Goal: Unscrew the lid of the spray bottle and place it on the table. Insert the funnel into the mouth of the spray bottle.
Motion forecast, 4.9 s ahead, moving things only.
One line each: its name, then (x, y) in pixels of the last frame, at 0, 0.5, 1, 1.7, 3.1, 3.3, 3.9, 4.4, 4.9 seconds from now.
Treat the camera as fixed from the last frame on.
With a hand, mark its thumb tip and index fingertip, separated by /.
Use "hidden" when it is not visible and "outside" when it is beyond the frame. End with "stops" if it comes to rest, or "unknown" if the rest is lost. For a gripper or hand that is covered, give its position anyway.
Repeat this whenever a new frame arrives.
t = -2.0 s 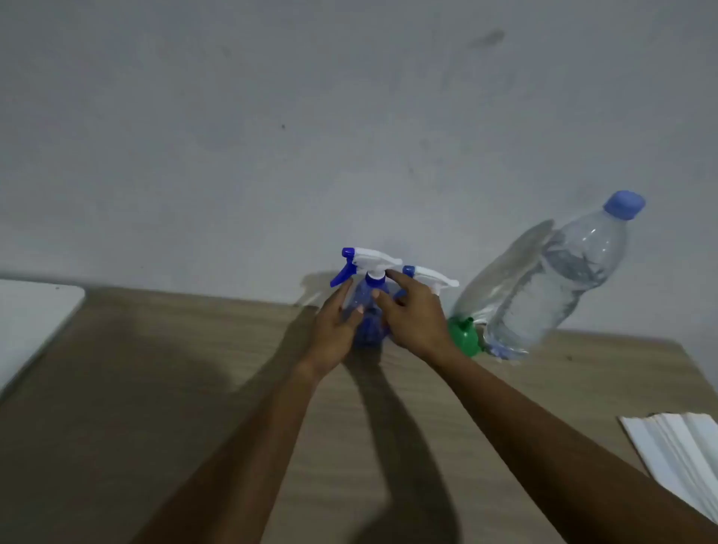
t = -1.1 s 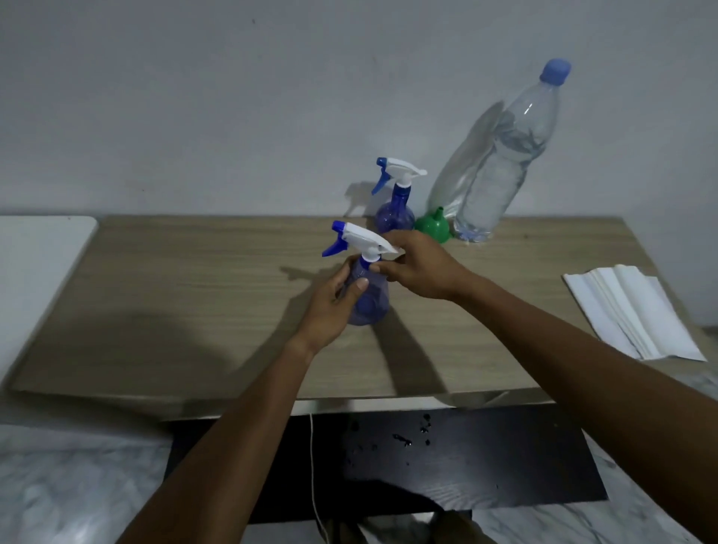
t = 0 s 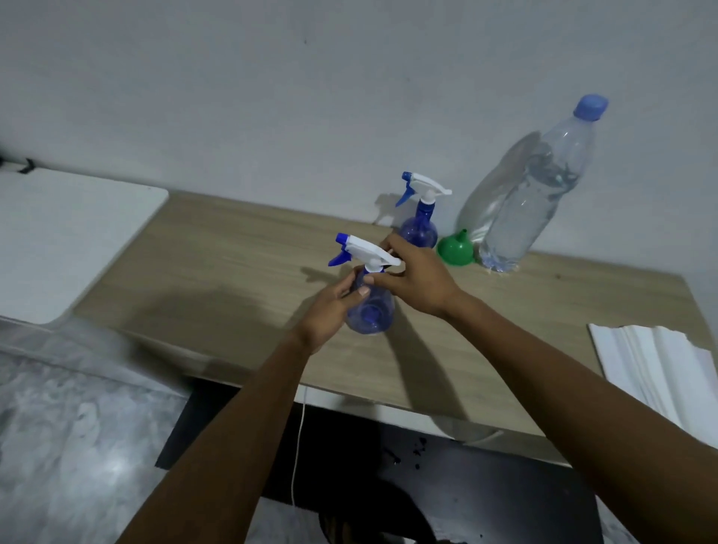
translucent blue spray bottle body: (370, 308) (368, 313) (367, 313) (368, 313) (368, 309) (368, 309) (371, 306) (370, 307) (385, 312)
white and blue trigger spray lid: (366, 252) (363, 256) (363, 256) (363, 256) (430, 108) (419, 137) (392, 275) (391, 276) (382, 273)
left hand: (366, 293)/(372, 270) (365, 294)/(372, 272) (367, 292)/(372, 270) (366, 291)/(371, 270) (364, 293)/(373, 267) (375, 296)/(377, 265) (374, 297)/(377, 269) (376, 299)/(376, 269) (389, 305)/(394, 279)
right hand: (365, 278)/(380, 264) (364, 281)/(379, 269) (374, 279)/(373, 262) (375, 279)/(375, 264) (421, 162)/(428, 143) (416, 178)/(426, 154) (406, 288)/(405, 276) (402, 288)/(406, 279) (455, 240)/(470, 230)

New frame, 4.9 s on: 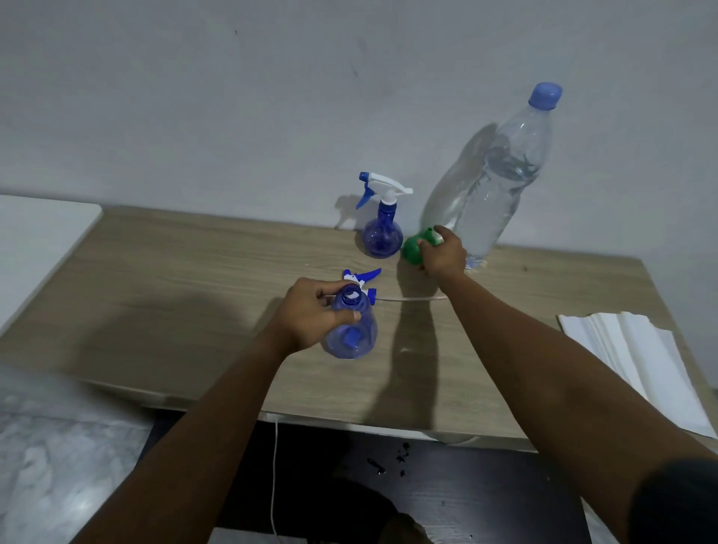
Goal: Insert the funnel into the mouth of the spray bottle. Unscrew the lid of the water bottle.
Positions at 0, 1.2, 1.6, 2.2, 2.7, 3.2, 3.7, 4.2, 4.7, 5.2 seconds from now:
green plastic funnel: (420, 247) (350, 271) (351, 259) (363, 252) (353, 261) (354, 265) (337, 266) (350, 275) (351, 279) (356, 279)
left hand: (354, 318)/(358, 289) (352, 315)/(360, 295) (352, 316)/(358, 286) (352, 315)/(358, 286) (351, 316)/(356, 283) (351, 316)/(358, 287) (352, 313)/(358, 288) (351, 314)/(359, 293) (349, 315)/(356, 296) (304, 290)/(281, 242)
right hand: (421, 240)/(435, 229) (368, 296)/(360, 284) (364, 290)/(361, 279) (361, 288)/(361, 280) (354, 295)/(351, 282) (356, 300)/(355, 288) (343, 300)/(340, 262) (346, 311)/(344, 275) (358, 316)/(359, 269) (443, 286)/(446, 262)

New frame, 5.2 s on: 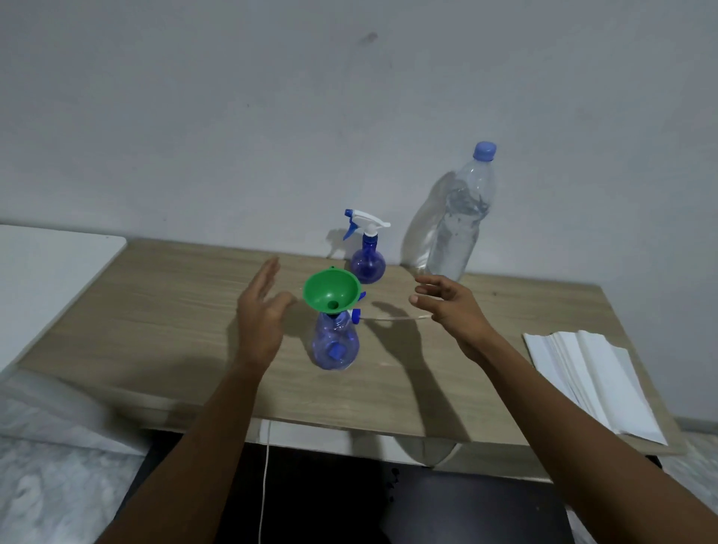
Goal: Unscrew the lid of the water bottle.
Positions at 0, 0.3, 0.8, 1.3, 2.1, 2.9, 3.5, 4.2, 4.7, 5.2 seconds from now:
large clear plastic water bottle: (461, 222) (461, 222) (464, 230) (498, 286) (462, 318) (460, 317) stops
light blue bottle cap: (485, 151) (485, 151) (490, 158) (524, 215) (496, 233) (494, 233) (489, 230) (485, 230) (488, 230) (525, 216)
left hand: (292, 299)/(277, 262) (386, 210)/(388, 184) (479, 204)/(461, 173) (520, 268)/(502, 231) (500, 285)/(486, 247) (488, 285)/(487, 246) (488, 284)/(473, 240) (476, 286)/(471, 244) (478, 287)/(471, 242) (483, 288)/(472, 244)
right hand: (410, 299)/(413, 280) (465, 225)/(467, 215) (481, 170)/(485, 154) (520, 224)/(523, 213) (483, 242)/(495, 235) (482, 244)/(496, 228) (480, 239)/(500, 234) (489, 235)/(481, 223) (487, 239)/(492, 226) (532, 223)/(523, 212)

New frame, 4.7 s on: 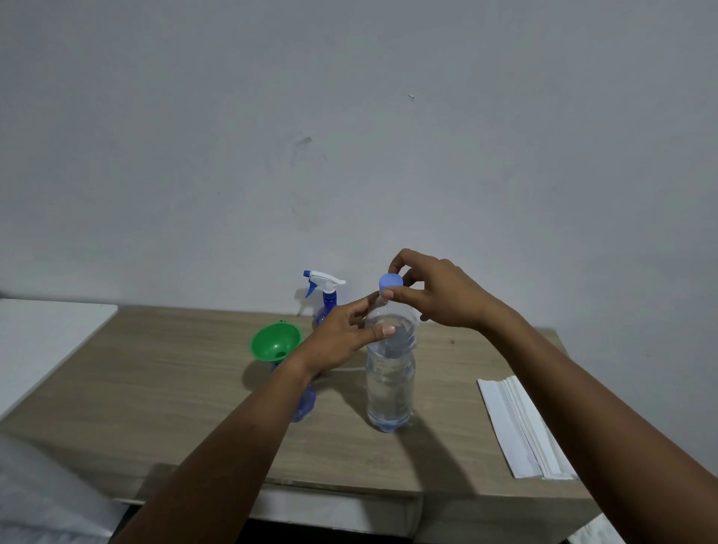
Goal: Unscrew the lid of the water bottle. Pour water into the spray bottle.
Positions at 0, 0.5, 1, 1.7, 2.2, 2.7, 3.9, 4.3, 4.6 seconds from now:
translucent blue spray bottle body: (303, 400) (303, 400) (303, 400) (303, 400) (289, 393) stops
large clear plastic water bottle: (390, 361) (391, 359) (393, 356) (390, 352) (343, 383) (345, 394) (367, 407) stops
light blue bottle cap: (390, 282) (428, 269) (425, 434) (418, 436) stops
left hand: (390, 332)/(387, 293) (393, 332)/(388, 295) (393, 329)/(385, 293) (295, 429)/(291, 423) (285, 396)/(274, 362) (283, 388)/(283, 360) (285, 384)/(290, 365) stops
right hand: (382, 289)/(391, 278) (426, 274)/(423, 266) (420, 442)/(426, 429) (361, 361)/(401, 315) (324, 386)/(353, 341) (324, 390)/(336, 338) (331, 398)/(328, 348) (332, 397)/(329, 350) (334, 399)/(329, 354)

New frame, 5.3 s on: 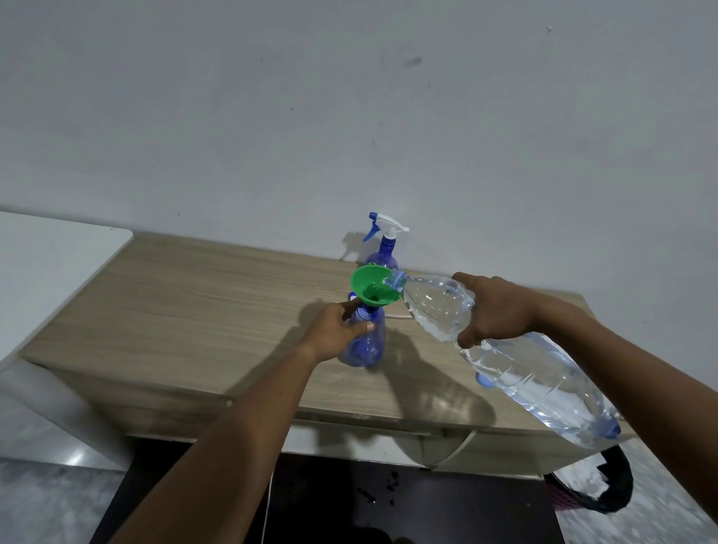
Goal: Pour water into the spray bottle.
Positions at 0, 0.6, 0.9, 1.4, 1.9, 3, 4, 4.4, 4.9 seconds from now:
large clear plastic water bottle: (507, 353) (509, 353) (507, 353) (506, 353) (507, 354) (510, 354) (461, 290) (462, 287) (470, 286)
right hand: (461, 345)/(450, 300) (462, 343)/(449, 298) (459, 342)/(449, 297) (458, 343)/(447, 298) (461, 344)/(451, 302) (462, 344)/(449, 296) (444, 289)/(469, 247) (442, 284)/(487, 251) (454, 305)/(495, 291)

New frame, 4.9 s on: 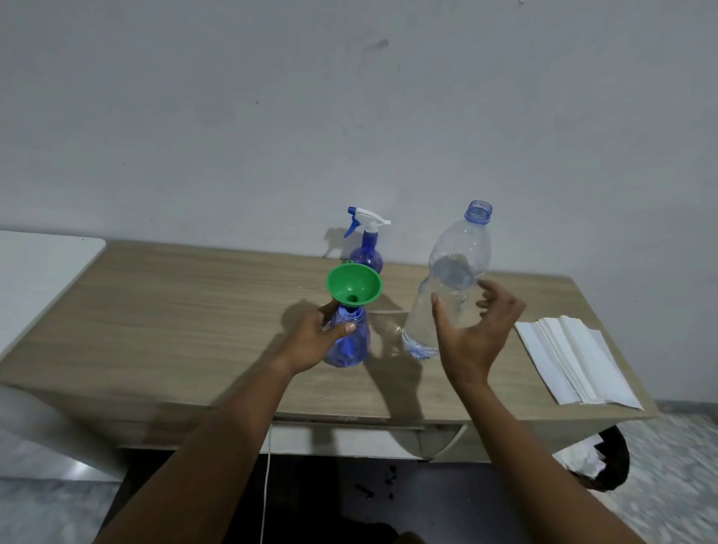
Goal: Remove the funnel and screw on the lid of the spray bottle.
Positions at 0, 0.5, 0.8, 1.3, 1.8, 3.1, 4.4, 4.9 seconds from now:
translucent blue spray bottle body: (348, 338) (350, 339) (348, 338) (343, 335) (318, 330) (319, 323) (316, 327) (316, 328)
white and blue trigger spray lid: (336, 298) (336, 298) (336, 298) (336, 298) (336, 298) (347, 298) (309, 238) (315, 265)
green plastic funnel: (355, 285) (355, 285) (355, 284) (371, 253) (373, 344) stops
left hand: (351, 328)/(355, 306) (348, 328)/(355, 306) (348, 327)/(351, 303) (341, 329)/(343, 301) (317, 324)/(319, 295) (316, 323)/(321, 296) (316, 320)/(318, 294) (319, 319)/(321, 289)
right hand: (435, 300)/(476, 283) (348, 319)/(377, 266) (346, 313)/(370, 270) (364, 283)/(383, 241) (365, 368)/(378, 319) (350, 318)/(353, 307) (327, 268)/(319, 254) (327, 291)/(320, 278)

